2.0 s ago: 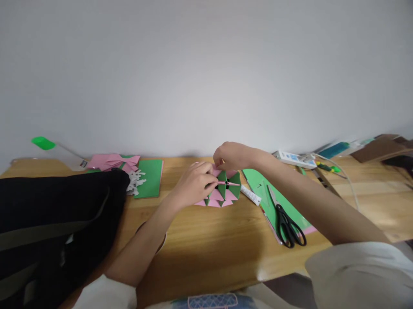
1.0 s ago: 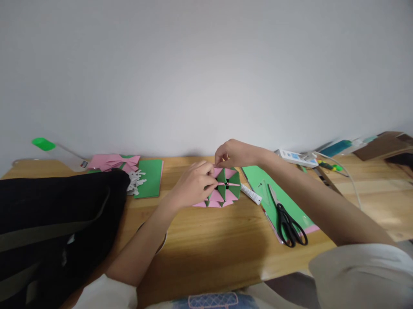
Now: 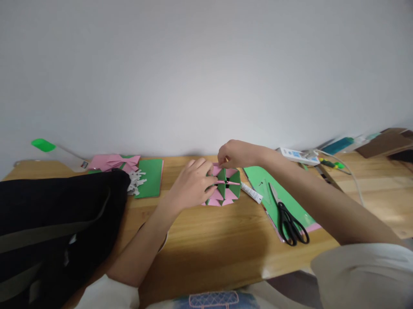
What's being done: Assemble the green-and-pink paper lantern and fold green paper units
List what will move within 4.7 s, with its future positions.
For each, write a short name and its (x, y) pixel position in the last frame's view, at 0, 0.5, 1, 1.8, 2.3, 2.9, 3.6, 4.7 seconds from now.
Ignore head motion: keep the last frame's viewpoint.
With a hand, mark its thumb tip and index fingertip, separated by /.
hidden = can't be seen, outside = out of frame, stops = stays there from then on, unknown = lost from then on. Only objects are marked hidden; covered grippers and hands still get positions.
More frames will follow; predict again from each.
left hand: (217, 183)/(216, 185) (214, 182)/(211, 183) (214, 180)/(210, 185) (214, 180)/(208, 189) (215, 180)/(207, 189) (216, 177)/(210, 184) (214, 181)/(210, 185) (219, 176)/(217, 175)
right hand: (224, 164)/(224, 170) (224, 164)/(226, 169) (224, 165)/(225, 170) (224, 165)/(228, 169) (230, 165)/(237, 169) (224, 161)/(228, 166) (228, 151)/(232, 157) (246, 179)/(246, 194)

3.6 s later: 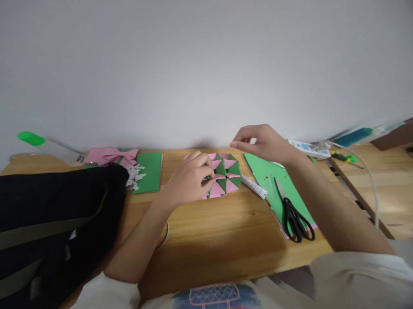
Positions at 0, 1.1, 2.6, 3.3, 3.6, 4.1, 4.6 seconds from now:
left hand: (216, 177)/(212, 182) (222, 173)/(220, 170) (218, 168)/(220, 174) (221, 168)/(222, 170) (221, 169)/(219, 175) (219, 170)/(219, 175) (220, 173)/(219, 170)
right hand: (233, 145)/(236, 151) (251, 175)/(250, 191) (215, 187)/(212, 188) (223, 185)/(221, 187) (224, 187)/(220, 189) (216, 188)/(213, 189) (218, 189)/(215, 192)

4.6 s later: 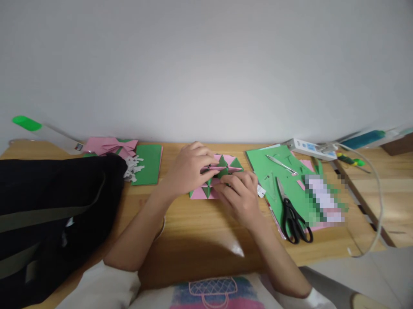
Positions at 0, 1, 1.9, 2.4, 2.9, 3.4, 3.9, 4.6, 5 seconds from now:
green-and-pink paper lantern: (216, 177) (215, 178) (206, 176) (211, 182) (216, 179) stops
left hand: (220, 169)/(219, 167) (217, 168)/(214, 174) (193, 157)/(203, 160) (199, 162)/(208, 164) (218, 168)/(218, 169) (214, 165)/(213, 171) stops
right hand: (217, 186)/(214, 188) (215, 186)/(213, 187) (213, 187)/(210, 186) (228, 192)/(224, 186) (251, 187)/(250, 185) (245, 191)/(245, 183) (211, 184)/(209, 186) stops

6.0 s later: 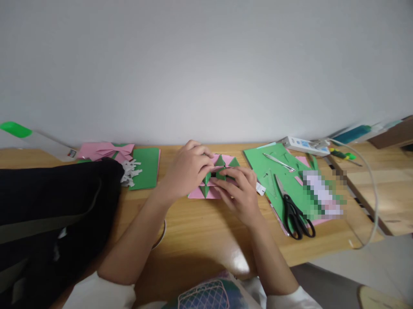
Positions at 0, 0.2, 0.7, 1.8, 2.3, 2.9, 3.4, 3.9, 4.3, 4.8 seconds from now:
green-and-pink paper lantern: (214, 177) (214, 177) (214, 176) (215, 177) (215, 182) (212, 187) (217, 185) (219, 183) (226, 184) (221, 186)
left hand: (213, 163)/(213, 171) (212, 163)/(213, 171) (213, 163)/(214, 171) (214, 163)/(213, 171) (217, 168)/(217, 175) (195, 177)/(201, 177) (204, 189)/(201, 194) (206, 184)/(196, 193) (211, 188)/(207, 192) (208, 189)/(204, 189)
right hand: (217, 185)/(212, 182) (217, 185)/(212, 184) (218, 185)/(212, 184) (214, 184)/(210, 187) (211, 190)/(210, 190) (224, 175)/(222, 172) (212, 167)/(215, 171) (215, 167)/(218, 170) (220, 168)/(217, 171) (225, 170)/(226, 173)

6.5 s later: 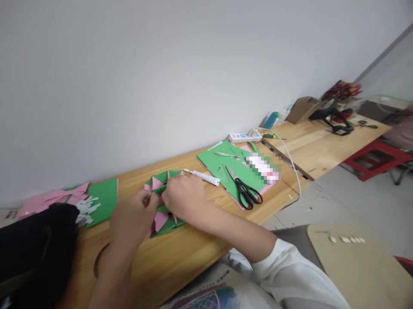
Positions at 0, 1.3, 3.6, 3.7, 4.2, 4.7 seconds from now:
green-and-pink paper lantern: (166, 202) (172, 200) (173, 194) (175, 195) (173, 191) (175, 191)
left hand: (153, 193)/(152, 211) (156, 191)/(157, 204) (162, 191)/(162, 203) (161, 190)/(162, 202) (159, 186)/(160, 196) (162, 185)/(165, 194)
right hand: (168, 189)/(171, 193) (170, 186)/(174, 191) (172, 186)/(176, 188) (174, 187)/(176, 188) (172, 179)/(174, 184) (178, 188)/(177, 195)

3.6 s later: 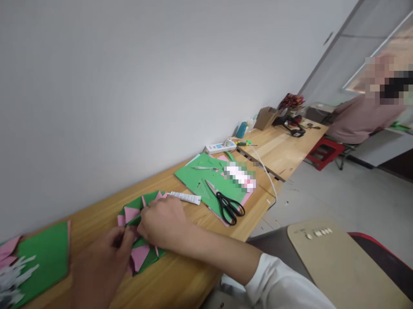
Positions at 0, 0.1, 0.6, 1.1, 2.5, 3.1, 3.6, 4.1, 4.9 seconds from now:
left hand: (130, 229)/(131, 245) (129, 229)/(131, 243) (125, 224)/(128, 236) (129, 223)/(134, 232) (131, 229)/(131, 238) stops
right hand: (142, 222)/(148, 222) (144, 222)/(148, 222) (142, 213)/(146, 217) (150, 222)/(150, 230) (148, 222)/(150, 229) (149, 223)/(152, 226) (145, 223)/(152, 223) (137, 232)/(145, 230) (150, 219)/(158, 232)

